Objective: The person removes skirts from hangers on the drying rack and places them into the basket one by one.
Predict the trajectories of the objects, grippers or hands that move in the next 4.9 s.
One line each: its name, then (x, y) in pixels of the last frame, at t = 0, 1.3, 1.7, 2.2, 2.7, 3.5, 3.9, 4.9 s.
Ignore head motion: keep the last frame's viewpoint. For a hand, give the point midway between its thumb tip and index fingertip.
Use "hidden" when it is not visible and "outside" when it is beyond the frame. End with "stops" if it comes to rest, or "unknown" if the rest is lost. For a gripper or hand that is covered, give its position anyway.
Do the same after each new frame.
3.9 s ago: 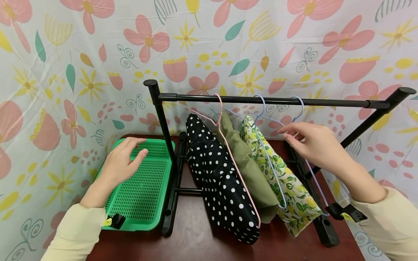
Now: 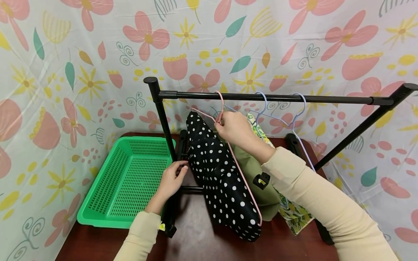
black polka-dot skirt: (221, 178) (221, 174) (222, 173) (223, 169) (225, 169) (223, 168) (221, 167) (216, 167)
pink wire hanger: (229, 146) (233, 143) (236, 142) (238, 140) (242, 140) (248, 141) stops
left hand: (194, 164) (196, 163) (196, 163) (202, 165) (208, 168) (198, 165) (196, 162) (191, 147)
right hand: (222, 123) (223, 118) (224, 119) (226, 116) (229, 115) (236, 115) (239, 114) (243, 124)

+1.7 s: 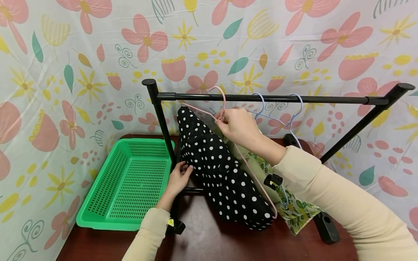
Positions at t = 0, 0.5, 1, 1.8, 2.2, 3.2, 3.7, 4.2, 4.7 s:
black polka-dot skirt: (221, 173) (222, 170) (223, 169) (221, 169) (220, 167) (215, 168) (210, 166) (205, 165) (199, 164)
pink wire hanger: (234, 143) (236, 141) (240, 141) (245, 141) stops
left hand: (195, 164) (201, 166) (207, 169) (197, 165) (195, 162) (189, 148) (181, 143) (172, 141) (161, 144)
right hand: (222, 120) (224, 116) (227, 115) (234, 115) (237, 115) (241, 124) (239, 121) (242, 123) (245, 123)

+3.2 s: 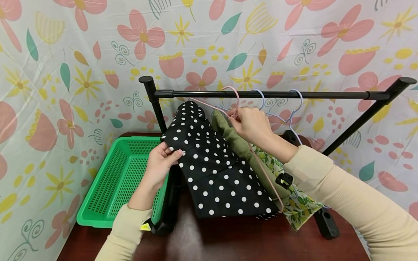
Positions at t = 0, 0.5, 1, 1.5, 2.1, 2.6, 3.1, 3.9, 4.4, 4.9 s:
black polka-dot skirt: (214, 165) (210, 164) (204, 163) (198, 162) (194, 161) (191, 161) (188, 160) (187, 161) (186, 160) (181, 155)
left hand: (188, 146) (180, 142) (170, 139) (159, 143) (145, 149) (135, 152) (123, 152) (122, 147) (124, 151) (116, 144)

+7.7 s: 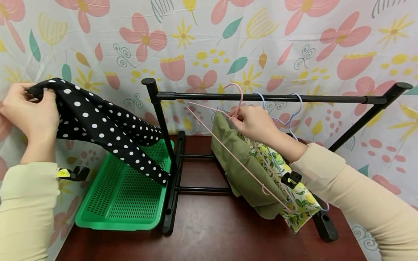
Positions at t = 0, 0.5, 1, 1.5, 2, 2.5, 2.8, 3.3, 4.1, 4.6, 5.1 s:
black polka-dot skirt: (101, 127) (115, 139) (132, 158) (140, 174) (146, 174) (148, 173) (148, 171) (147, 170) (145, 172) (145, 172) (149, 162)
pink wire hanger: (243, 142) (245, 140) (254, 136) (264, 132) (272, 130) (277, 130) (282, 129) (281, 128) (291, 113) (310, 109) (321, 112)
left hand: (49, 88) (72, 107) (100, 139) (119, 169) (133, 186) (143, 200) (142, 204) (156, 201) (158, 197) (159, 194) (158, 185)
right hand: (239, 119) (244, 119) (250, 117) (261, 115) (269, 116) (281, 119) (286, 120) (289, 122) (307, 103) (335, 98) (351, 98)

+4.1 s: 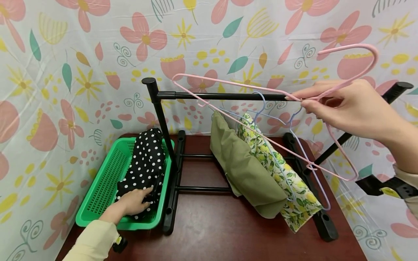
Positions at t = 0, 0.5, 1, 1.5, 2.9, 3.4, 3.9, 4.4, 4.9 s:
black polka-dot skirt: (145, 171) (147, 171) (150, 160) stops
pink wire hanger: (291, 113) (311, 109) (321, 112) (329, 115) hidden hidden hidden (358, 166) (359, 174)
left hand: (158, 196) (159, 193) (158, 184) (159, 177) (161, 172) stops
right hand: (307, 102) (335, 98) (351, 98) (363, 103) unknown

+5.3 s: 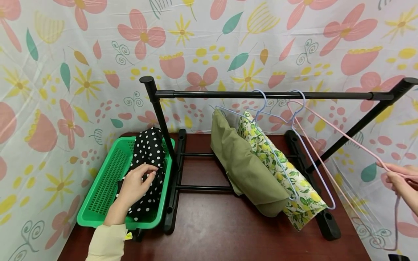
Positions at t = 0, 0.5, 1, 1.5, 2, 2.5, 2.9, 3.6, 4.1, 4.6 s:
pink wire hanger: (358, 171) (352, 163) (345, 154) (336, 146) (327, 142) (323, 140) (320, 141) (314, 142) (311, 141) (309, 141)
left hand: (163, 172) (165, 170) (164, 169) (166, 169) (173, 166) (182, 164) (185, 163) (189, 161) stops
right hand: (390, 164) (373, 150) (358, 141) (340, 129) (332, 123) (327, 123) (322, 123) (316, 122) (317, 121) (326, 119)

